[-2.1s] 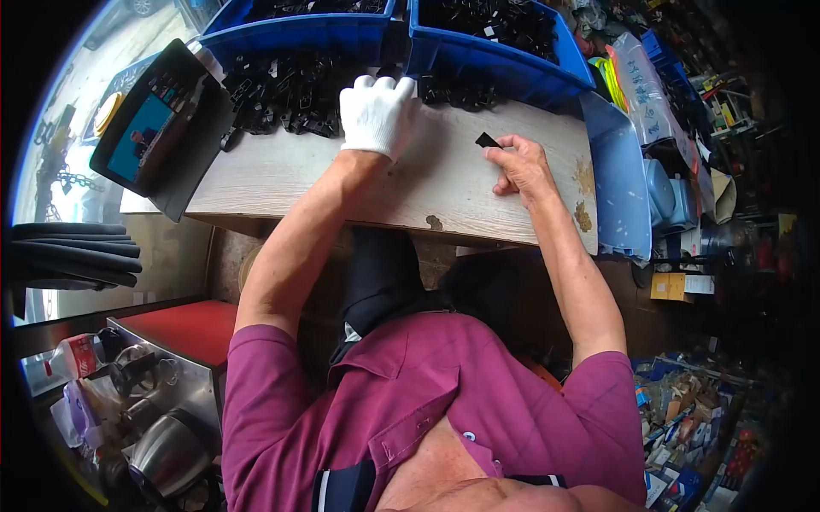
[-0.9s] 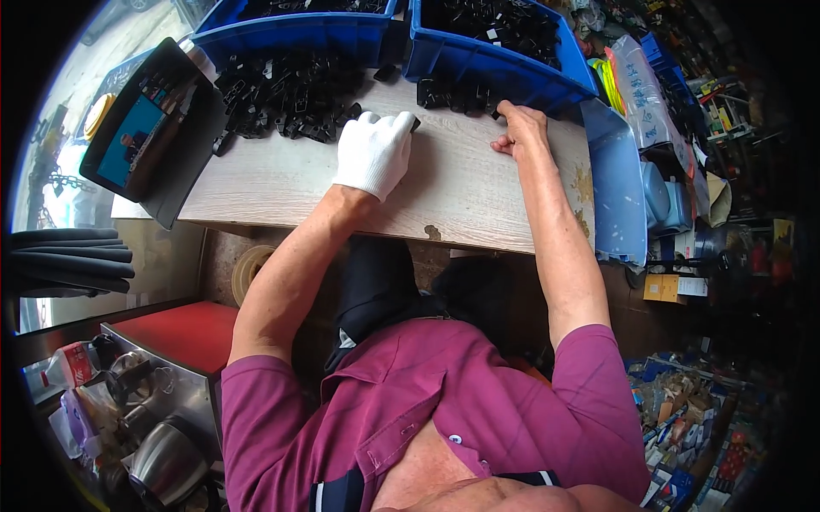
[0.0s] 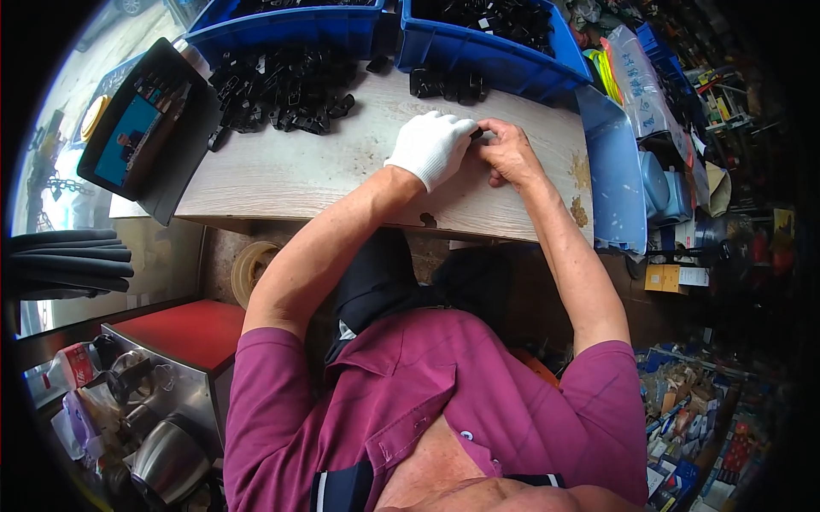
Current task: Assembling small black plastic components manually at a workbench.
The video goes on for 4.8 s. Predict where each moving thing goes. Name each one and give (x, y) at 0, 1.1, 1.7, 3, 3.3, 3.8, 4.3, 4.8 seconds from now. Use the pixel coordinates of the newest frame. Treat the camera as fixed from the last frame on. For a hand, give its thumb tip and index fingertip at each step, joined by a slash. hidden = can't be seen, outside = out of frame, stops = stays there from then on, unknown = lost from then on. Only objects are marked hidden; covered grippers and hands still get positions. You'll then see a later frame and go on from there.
black plastic clip body: (478, 133) (468, 142) (492, 123) (582, 120) stops
small black plastic piece: (378, 64) (378, 64) hidden hidden hidden (416, 127) (443, 140) hidden
black plastic clip body: hidden hidden hidden (482, 107) (467, 123) (454, 122) (453, 139) (452, 143)
left hand: (462, 137)/(471, 126) (445, 153)/(458, 137) (384, 82)/(387, 75) (393, 131)/(405, 110) (387, 142)/(403, 122) (405, 135)/(414, 123) (436, 141)/(453, 130) (427, 153)/(444, 138)
right hand: (476, 152)/(468, 129) (463, 155)/(459, 143) (492, 130)/(499, 135) (486, 113)/(487, 115) (477, 127)/(481, 131) (456, 137)/(467, 131) (454, 152)/(452, 143) (453, 156)/(449, 142)

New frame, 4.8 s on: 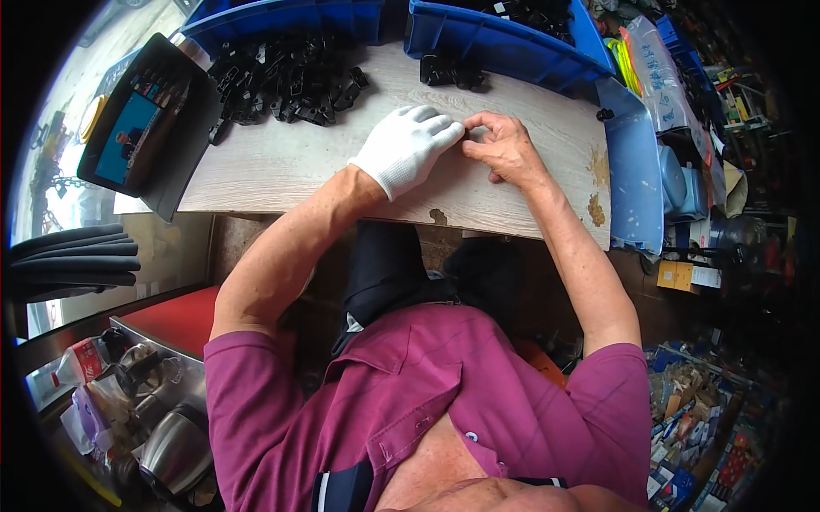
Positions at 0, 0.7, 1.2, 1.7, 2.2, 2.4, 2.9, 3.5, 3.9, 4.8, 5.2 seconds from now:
black plastic clip body: (466, 133) (546, 106) hidden hidden hidden hidden hidden hidden hidden hidden hidden
black plastic clip body: hidden hidden (475, 81) (479, 80) (484, 106) (482, 107) (494, 119) (499, 125) (501, 124) (509, 114) (582, 127)
small black plastic piece: hidden hidden hidden (424, 98) (435, 97) (466, 105) hidden hidden hidden hidden hidden
left hand: (440, 144)/(458, 128) (361, 90)/(366, 79) (392, 98)/(396, 91) (406, 104)/(414, 94) (419, 103)/(431, 85) (450, 112)/(466, 95) (468, 119)/(490, 108) (474, 134)/(488, 118) (475, 139)/(487, 123) (470, 109)/(478, 87) (360, 88)/(347, 85)
right hand: (467, 147)/(463, 132) (547, 111)/(551, 118) (482, 91)/(499, 91) (490, 85)/(491, 90) (488, 116)/(498, 102) (482, 121)/(484, 106) (486, 129)/(482, 116) (492, 137)/(482, 117) (489, 137)/(483, 119) (505, 121)/(513, 123) (579, 129)/(583, 137)

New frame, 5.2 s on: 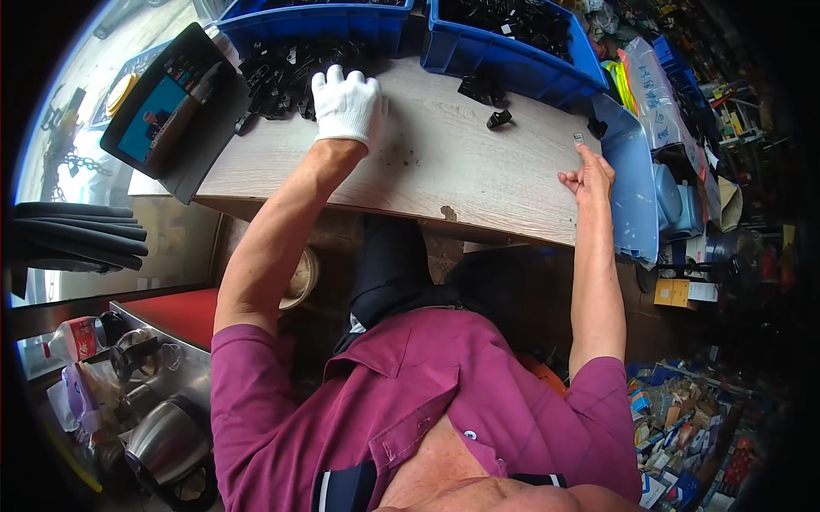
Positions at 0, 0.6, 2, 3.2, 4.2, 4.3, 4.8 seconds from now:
black plastic clip body: (498, 120) (498, 120) (475, 120) (470, 139) (474, 140) (474, 139) (569, 124)
small black plastic piece: hidden (374, 120) (399, 116) (463, 139) hidden hidden hidden
small black plastic piece: hidden (386, 93) (386, 93) (386, 93) (386, 93) (386, 93) (410, 109)
left hand: (377, 96)/(366, 92) (364, 99)/(372, 83) (387, 121)/(392, 116) (454, 137)/(473, 131) (447, 147)/(471, 133) (441, 140)/(469, 124) (389, 122)/(410, 101)
right hand: (575, 141)/(580, 149) (523, 123)/(527, 134) (474, 132)/(484, 126) (462, 149)/(465, 137) (465, 152)/(465, 139) (465, 150)/(467, 138) (564, 123)/(566, 130)

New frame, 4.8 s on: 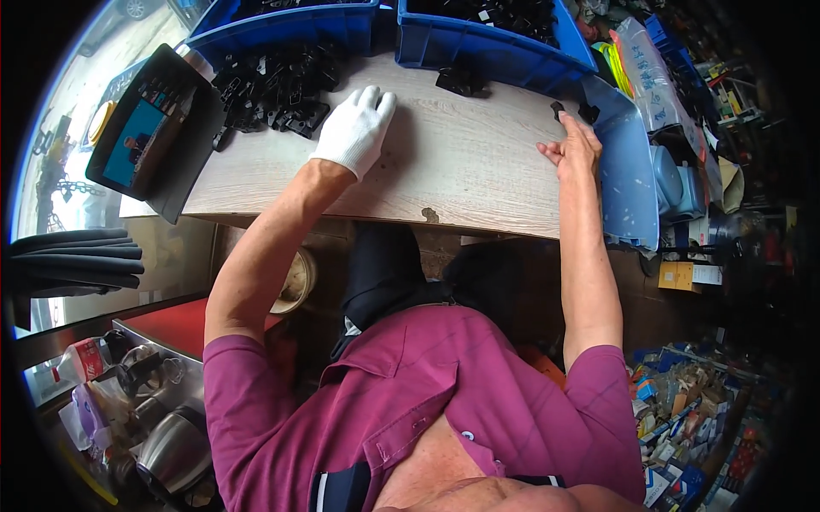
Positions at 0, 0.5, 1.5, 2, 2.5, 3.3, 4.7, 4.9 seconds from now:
small black plastic piece: (384, 109) (410, 126) (412, 113) (456, 127) hidden hidden hidden hidden
black plastic clip body: hidden (471, 90) (477, 107) (466, 126) (484, 129) (468, 122) hidden hidden
left hand: (366, 124)/(385, 100) (389, 130)/(402, 114) (402, 122)/(411, 104) (444, 127)/(459, 113) (456, 135)/(478, 121) (296, 141)/(305, 119) (379, 126)/(380, 115) (375, 124)/(378, 110)
right hand: (551, 110)/(555, 117) (478, 93)/(490, 98) (475, 117)/(487, 109) (466, 138)/(467, 128) (479, 141)/(468, 126) (463, 130)/(474, 125) (452, 81)/(462, 84) (459, 83)/(469, 86)

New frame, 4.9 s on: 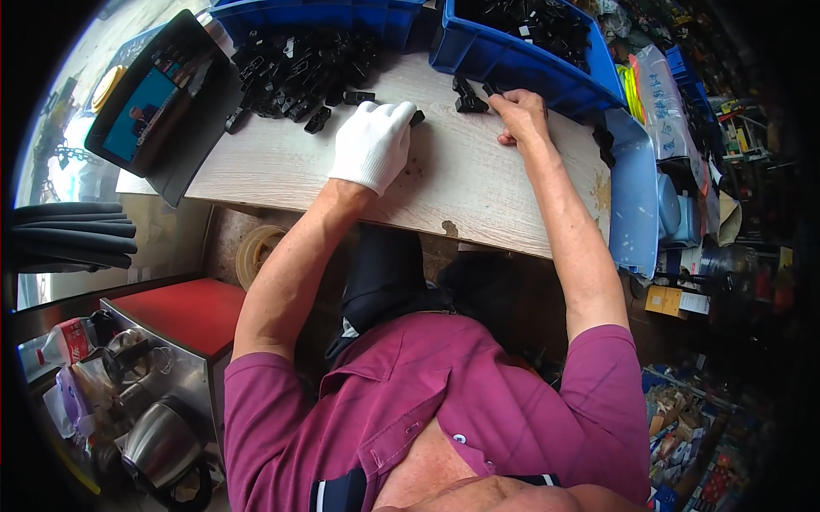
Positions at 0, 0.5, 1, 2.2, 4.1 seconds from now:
small black plastic piece: (416, 118) (462, 134) (480, 148) hidden hidden
black plastic clip body: (492, 90) (476, 144) (488, 150) (495, 154) hidden
small black plastic piece: (318, 119) (318, 119) (318, 119) (318, 119) (410, 138)
left hand: (402, 125)/(408, 111) (446, 137)/(459, 125) (470, 146)/(488, 139) (469, 165)/(487, 147) (400, 145)/(399, 132)
right hand: (489, 95)/(497, 98) (478, 158)/(482, 151) (480, 160)/(479, 150) (486, 165)/(479, 147) (477, 107)/(487, 96)

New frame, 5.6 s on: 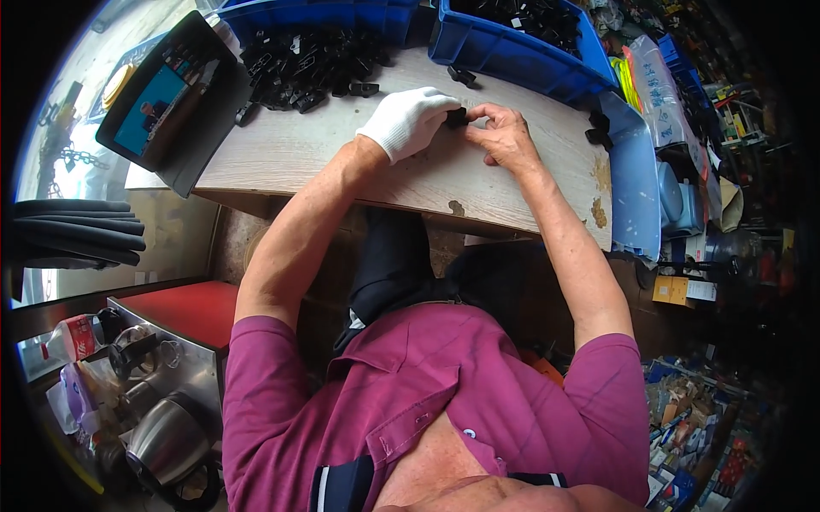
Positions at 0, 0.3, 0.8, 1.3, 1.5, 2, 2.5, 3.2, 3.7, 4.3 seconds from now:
black plastic clip body: (460, 118) (464, 118) (467, 121) (494, 111) (554, 113) (581, 128) stops
small black plastic piece: (364, 90) (364, 90) (364, 90) (382, 88) (389, 88) (401, 93) (417, 97) (419, 89) (421, 90) (445, 106)
black plastic clip body: (464, 78) (464, 78) (464, 78) (464, 78) (464, 78) (464, 78) (459, 75) (453, 94) (442, 101) (454, 105)
left hand: (444, 113)/(458, 106) (445, 113)/(463, 107) (443, 127)/(459, 115) (359, 91)/(359, 87) (378, 91)/(371, 89) (393, 99)/(384, 99) (405, 104)/(409, 97) (410, 102)/(414, 86) (411, 102)/(416, 87) (426, 106)/(444, 94)
right hand: (465, 130)/(464, 121) (466, 129)/(465, 119) (462, 130)/(461, 117) (495, 119)/(502, 120) (550, 118)/(555, 124) (529, 104)/(534, 109) (464, 78)/(470, 83) (454, 98)/(456, 83) (449, 101)/(453, 97) (451, 118)/(450, 105)

